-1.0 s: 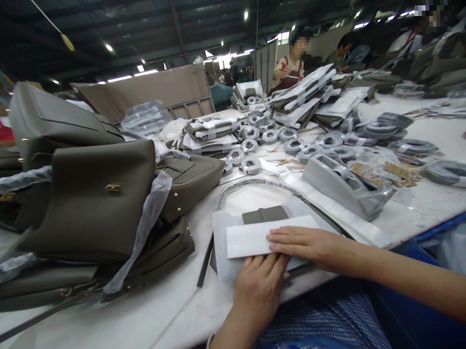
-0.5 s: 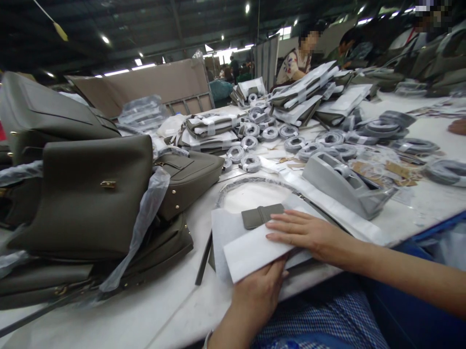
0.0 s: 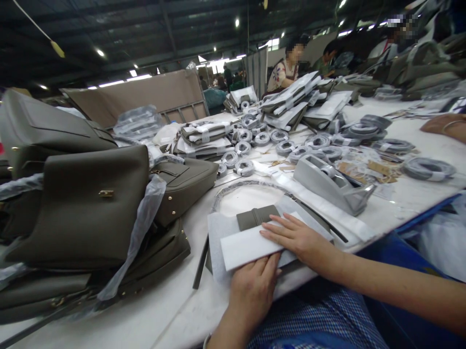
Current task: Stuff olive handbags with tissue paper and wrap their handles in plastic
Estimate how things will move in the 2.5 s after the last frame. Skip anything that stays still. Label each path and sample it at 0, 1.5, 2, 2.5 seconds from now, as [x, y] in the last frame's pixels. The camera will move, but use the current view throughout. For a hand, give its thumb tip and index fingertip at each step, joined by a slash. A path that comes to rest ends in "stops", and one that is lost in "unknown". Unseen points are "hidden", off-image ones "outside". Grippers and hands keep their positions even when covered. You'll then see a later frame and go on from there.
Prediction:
right hand: [281, 241]/[261, 235] outside outside outside

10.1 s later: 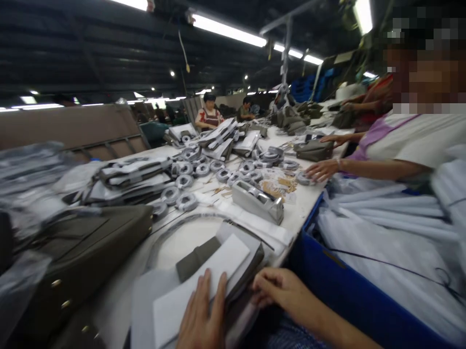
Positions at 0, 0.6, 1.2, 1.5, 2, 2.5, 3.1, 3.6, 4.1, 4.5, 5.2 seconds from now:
flat olive handbag covered in white tissue: [204, 283] [208, 287] [199, 291] [193, 286] [173, 263] [172, 262] [176, 260] [175, 263] [203, 266] [203, 275] [209, 278]
white rectangular foam pad: [202, 289] [206, 285] [192, 290] [187, 287] [156, 252] [155, 253] [160, 247] [161, 247] [191, 265] [204, 271] [208, 279]
translucent plastic wrapping strip: hidden hidden hidden hidden [252, 230] [254, 230] [265, 250] [240, 301] [248, 325] stops
left hand: [208, 312]/[223, 280] [215, 309]/[223, 279] [202, 318]/[212, 285] [200, 327]/[207, 288] [161, 304]/[138, 276] [158, 304]/[133, 275] [159, 306]/[134, 275] [160, 305]/[136, 273] [175, 322]/[194, 275] [200, 307]/[212, 279] [210, 304]/[219, 278]
right hand: [253, 281]/[251, 293] [268, 296]/[260, 293] [234, 321]/[229, 293] [228, 318]/[221, 287] [261, 235]/[253, 231] [259, 227]/[259, 231] [266, 257]/[263, 262] [225, 274]/[223, 248] [241, 235]/[234, 235] [223, 267]/[207, 255] [222, 279]/[209, 274]

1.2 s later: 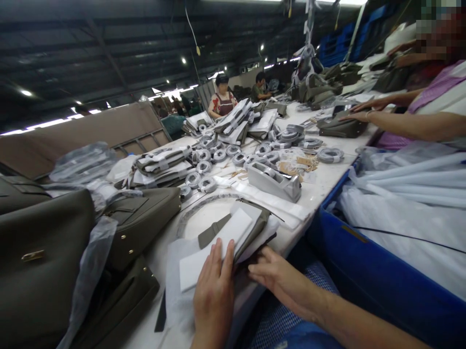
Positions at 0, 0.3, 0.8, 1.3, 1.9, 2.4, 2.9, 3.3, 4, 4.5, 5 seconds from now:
flat olive handbag covered in white tissue: [222, 250] [217, 246] [200, 229] [200, 229] [202, 229] [202, 231] [226, 236] [226, 242] [231, 246] stops
white rectangular foam pad: [217, 249] [213, 247] [187, 220] [186, 222] [190, 218] [190, 218] [215, 235] [226, 240] [231, 247] stops
translucent plastic wrapping strip: hidden hidden [267, 204] [270, 205] [279, 220] [257, 259] [263, 276] [263, 276] [263, 276] [234, 204] [219, 193]
left hand: [225, 267]/[231, 243] [224, 272]/[227, 245] [194, 254]/[175, 231] [192, 253]/[172, 231] [192, 255]/[172, 231] [193, 254]/[174, 230] [205, 268]/[216, 235] [223, 260]/[232, 241] [231, 259]/[238, 241] [231, 260]/[239, 240] [227, 265]/[237, 244]
right hand: [249, 267]/[245, 249] [244, 264]/[238, 245] [276, 209]/[269, 206] [275, 203]/[275, 206] [280, 226]/[277, 230] [243, 240]/[241, 220] [257, 209]/[251, 209] [240, 230]/[226, 221] [240, 240]/[229, 237] [219, 207]/[222, 202] [219, 203]/[221, 201]

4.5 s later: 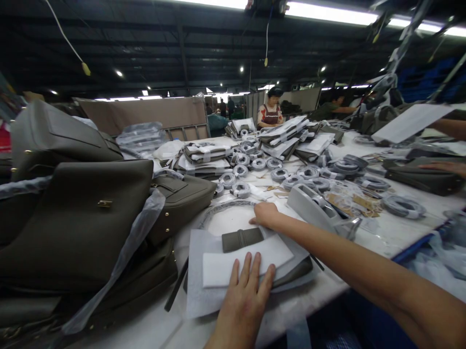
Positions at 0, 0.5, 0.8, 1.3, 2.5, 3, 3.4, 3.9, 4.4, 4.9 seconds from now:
translucent plastic wrapping strip: [268, 221] [255, 203] [260, 204] [280, 239] hidden [289, 245] [284, 252] [289, 272] [286, 264] [287, 278]
left hand: [257, 284]/[273, 266] [252, 287]/[271, 270] stops
right hand: [251, 218]/[255, 214] [252, 214]/[254, 213] [253, 199]/[255, 199] [288, 235]/[276, 232] unknown

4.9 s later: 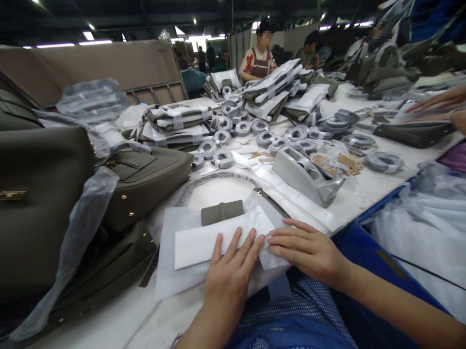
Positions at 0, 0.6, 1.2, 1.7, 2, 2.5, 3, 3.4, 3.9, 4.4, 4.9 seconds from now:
translucent plastic wrapping strip: [268, 242] [272, 251] [277, 272] [282, 279] [287, 292] [283, 259] [266, 233] [265, 231] stops
piece of clear tape: hidden hidden hidden hidden hidden hidden hidden hidden hidden [324, 164] [358, 196]
left hand: [256, 260]/[263, 238] [256, 265]/[265, 238] [262, 253]/[267, 235] [261, 254]/[271, 238] [262, 253]/[270, 237] [262, 257]/[270, 243] [259, 255]/[263, 242] [261, 259]/[269, 241] [249, 256]/[266, 238] stops
right hand: [284, 258]/[270, 250] [291, 261]/[277, 258] [296, 281]/[286, 273] [295, 289]/[278, 285] [310, 307]/[289, 302] [297, 253]/[278, 255] [262, 227]/[266, 226] [263, 222]/[268, 223] [323, 165]/[322, 168] [321, 154]/[326, 164] [363, 193]/[360, 202]

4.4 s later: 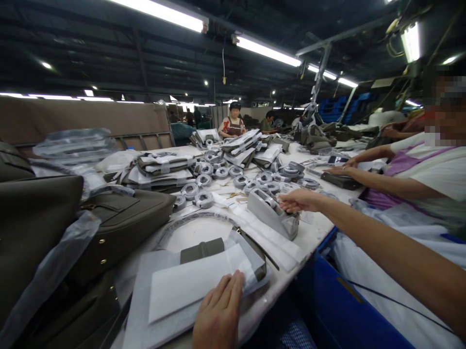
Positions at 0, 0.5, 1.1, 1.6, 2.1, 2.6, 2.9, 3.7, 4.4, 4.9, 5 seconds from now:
flat olive handbag covered in white tissue: [202, 279] [202, 279] [202, 279] [202, 279] [202, 279] [202, 279] [202, 279] [202, 279] [202, 279] [204, 276] [204, 269]
white rectangular foam pad: [198, 282] [198, 282] [198, 282] [198, 282] [198, 282] [198, 282] [198, 282] [198, 282] [198, 282] [200, 280] [199, 271]
piece of clear tape: [280, 202] [307, 226] [314, 233] [278, 261] [236, 263] [238, 268] [238, 266] hidden hidden hidden hidden
left hand: [226, 299]/[241, 275] [228, 297]/[241, 275] [231, 297]/[240, 273] [235, 293]/[240, 271] [235, 291]/[238, 271] [238, 297]/[245, 280] [237, 297]/[245, 280] [236, 293]/[246, 278] [238, 294]/[244, 282] [211, 306]/[230, 287] unknown
right hand: [277, 194]/[282, 201] [308, 223]/[310, 231] [313, 229]/[313, 231] [280, 264]/[279, 265] [240, 266]/[243, 265] [237, 269]/[237, 260] [238, 271]/[236, 252] [230, 259]/[215, 240] [232, 272]/[218, 242] [248, 298]/[235, 283] [246, 316]/[236, 307]

